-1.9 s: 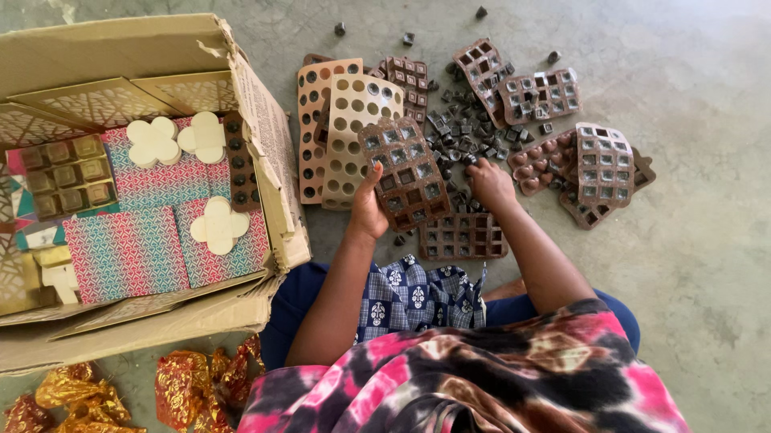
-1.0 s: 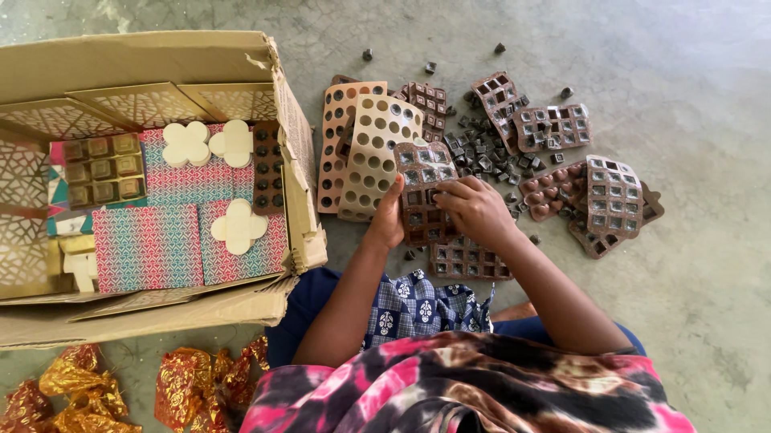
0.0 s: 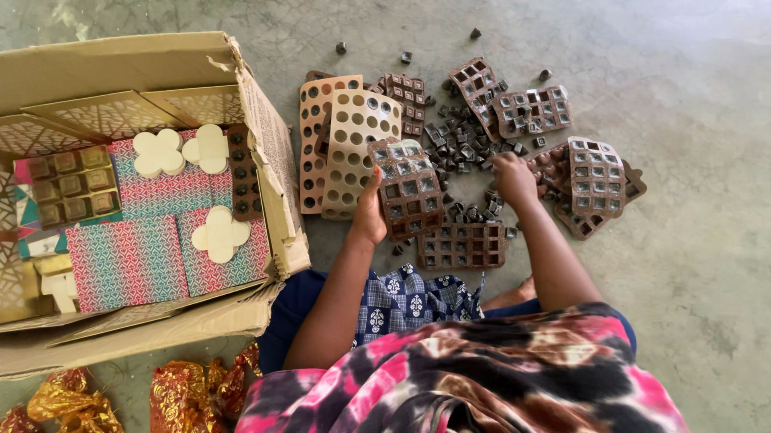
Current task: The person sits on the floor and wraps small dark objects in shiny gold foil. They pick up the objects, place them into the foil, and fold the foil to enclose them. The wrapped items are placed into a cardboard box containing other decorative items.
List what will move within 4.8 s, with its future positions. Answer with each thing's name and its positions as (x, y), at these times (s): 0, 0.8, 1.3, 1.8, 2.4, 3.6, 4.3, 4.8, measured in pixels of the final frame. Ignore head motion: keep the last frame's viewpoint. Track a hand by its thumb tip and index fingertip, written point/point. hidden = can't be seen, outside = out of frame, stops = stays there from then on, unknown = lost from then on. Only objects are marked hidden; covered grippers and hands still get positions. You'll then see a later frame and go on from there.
brown silicone mold with square cavities: (407, 188) (411, 187) (413, 190) (420, 199) (417, 197) (419, 190) stops
handful of small dark cubes: hidden hidden hidden hidden hidden (476, 186) (462, 199) (450, 215)
left hand: (375, 170)/(398, 163) (379, 171)/(407, 173) (391, 174)/(415, 186) (389, 174)/(415, 177) (387, 173)/(412, 172) (386, 164)/(415, 161) stops
right hand: (493, 166)/(488, 157) (409, 194)/(408, 185) (409, 196)/(411, 190) (440, 160)/(440, 160) (469, 181)/(467, 159) (481, 185)/(472, 173) (464, 192)/(462, 188) (430, 219)/(432, 213)

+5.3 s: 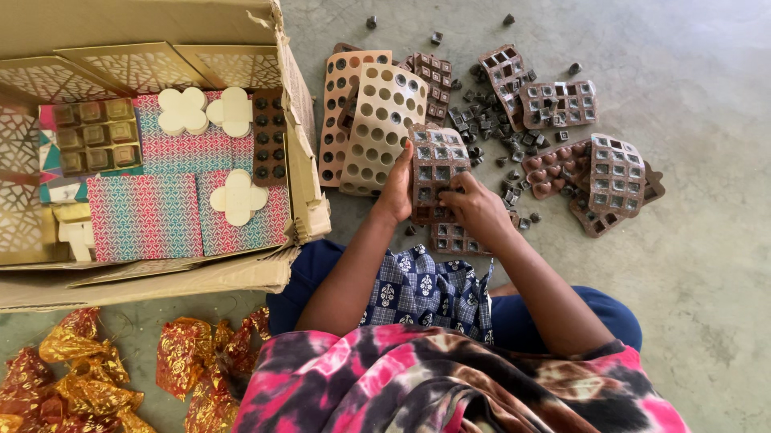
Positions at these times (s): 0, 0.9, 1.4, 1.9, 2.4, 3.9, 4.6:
brown silicone mold with square cavities: (440, 173) (424, 164) (422, 164) (423, 166) (423, 165) (441, 169) (439, 172)
left hand: (405, 145)/(433, 146) (380, 135)/(412, 132) (378, 133)/(413, 127) (377, 134)/(418, 134) (378, 131)/(417, 130) (403, 141)/(432, 141) (400, 140)/(431, 140)
right hand: (447, 203)/(443, 198) (477, 183)/(469, 172) (458, 201)/(458, 191) (454, 201)/(455, 194) (455, 206)/(454, 191) (432, 208)/(431, 203) (432, 202)/(440, 199)

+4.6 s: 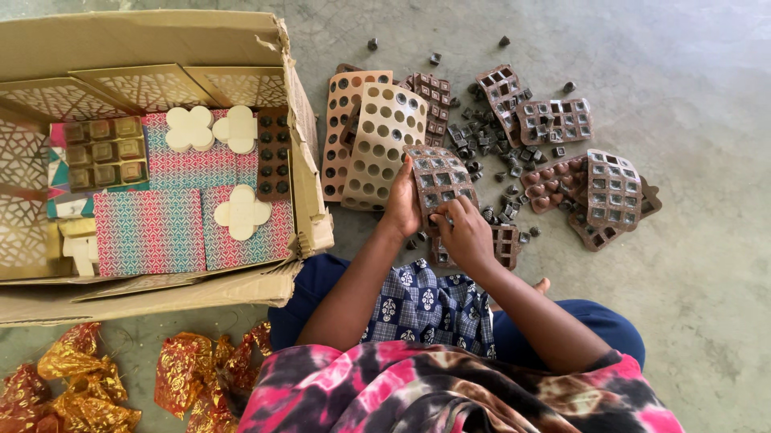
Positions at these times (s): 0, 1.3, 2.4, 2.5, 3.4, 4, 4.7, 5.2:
brown silicone mold with square cavities: (442, 186) (438, 190) (237, 137) (246, 136) (248, 133) (240, 130) (237, 132) (249, 128)
left hand: (404, 156)/(434, 156) (439, 196)/(420, 155) (233, 132)/(226, 109) (236, 119)/(221, 103) (230, 138)/(211, 121) (273, 160)/(260, 124) (289, 183)/(279, 134) (284, 167)/(266, 136)
right hand: (435, 216)/(443, 213) (477, 159)/(466, 160) (456, 168)/(449, 169) (453, 171)/(446, 170) (448, 174)/(443, 174) (447, 178)/(443, 177) (445, 179)/(440, 176) (459, 172)/(455, 170)

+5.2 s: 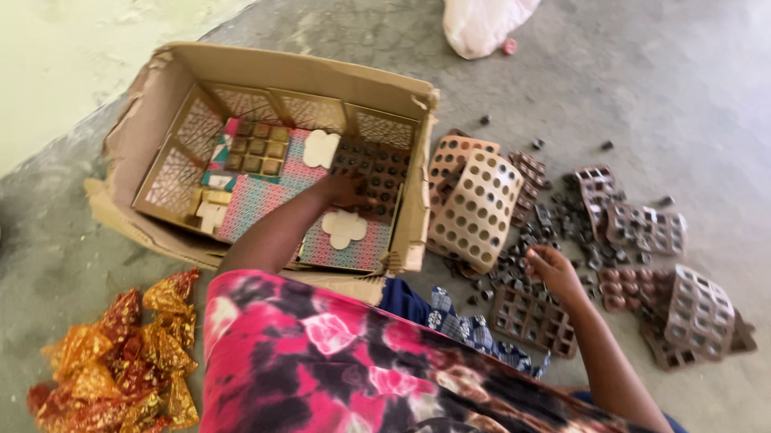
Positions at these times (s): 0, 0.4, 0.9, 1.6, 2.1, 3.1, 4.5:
beige mold with round cavities: (475, 209) (475, 209) (475, 209) (464, 191) (468, 204) (468, 193) (464, 195)
brown silicone mold with square cavities: (699, 312) (699, 312) (699, 312) (699, 312) (699, 312) (682, 282) (522, 250)
left hand: (374, 206)/(365, 178) (388, 149)/(370, 111) (519, 257)/(516, 234) (471, 203)/(466, 186) (456, 189)/(461, 185) (494, 223)/(496, 207) (508, 245)/(495, 239)
right hand: (531, 253)/(527, 250) (564, 239)/(558, 235) (602, 225)/(594, 225) (610, 231)/(603, 230) (597, 227)/(586, 227) (726, 252)/(718, 256) (531, 272)/(530, 266)

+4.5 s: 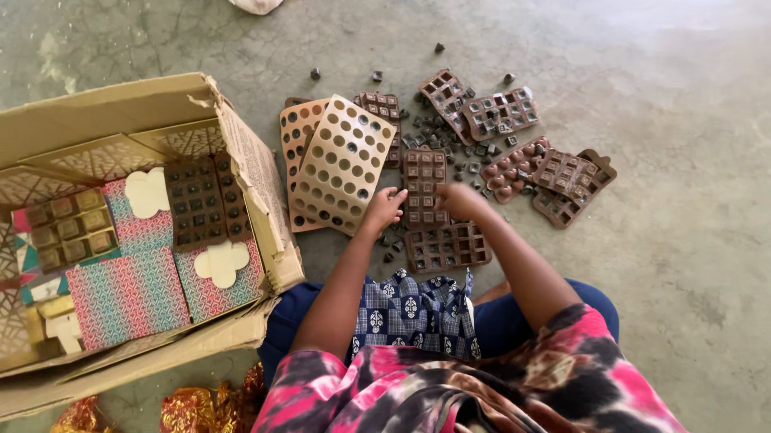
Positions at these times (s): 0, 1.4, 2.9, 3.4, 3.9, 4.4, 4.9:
brown silicone mold with square cavities: (424, 188) (429, 194) (428, 195) (422, 190) (430, 192) (407, 202) (426, 200)
left hand: (406, 192)/(395, 189) (417, 188)/(410, 180) (425, 187)/(414, 178) (412, 183)/(408, 180) (427, 202)/(423, 190) (390, 204)/(390, 195) (418, 210)/(415, 195)
right hand: (440, 205)/(437, 199) (440, 188)/(437, 171) (443, 184)/(451, 169) (438, 183)/(435, 174) (446, 188)/(448, 173) (428, 192)/(425, 176) (441, 182)/(433, 182)

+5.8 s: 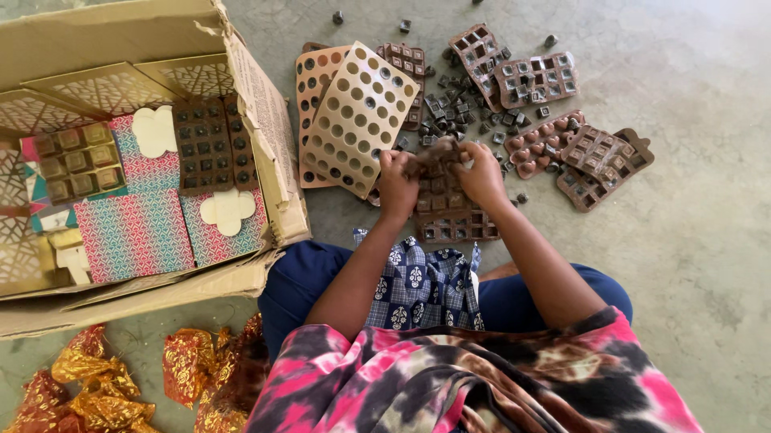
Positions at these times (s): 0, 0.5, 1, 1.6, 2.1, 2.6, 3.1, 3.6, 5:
brown silicone mold with square cavities: (438, 176) (439, 165) (449, 155) (442, 160) (437, 142) (438, 138) (451, 127) (445, 150) (434, 146)
left hand: (420, 169)/(414, 160) (437, 175)/(433, 162) (438, 172)/(430, 163) (422, 176)/(418, 156) (430, 173)/(413, 152) (428, 175)/(413, 150) (430, 173)/(428, 156) (437, 171)/(419, 151) (435, 172)/(436, 160)
right hand: (454, 166)/(457, 150) (455, 161)/(455, 154) (464, 145)/(462, 141) (465, 169)/(469, 151) (445, 180)/(446, 151) (455, 172)/(455, 138) (462, 168)/(467, 148) (454, 170)/(455, 148) (461, 156)/(457, 148)

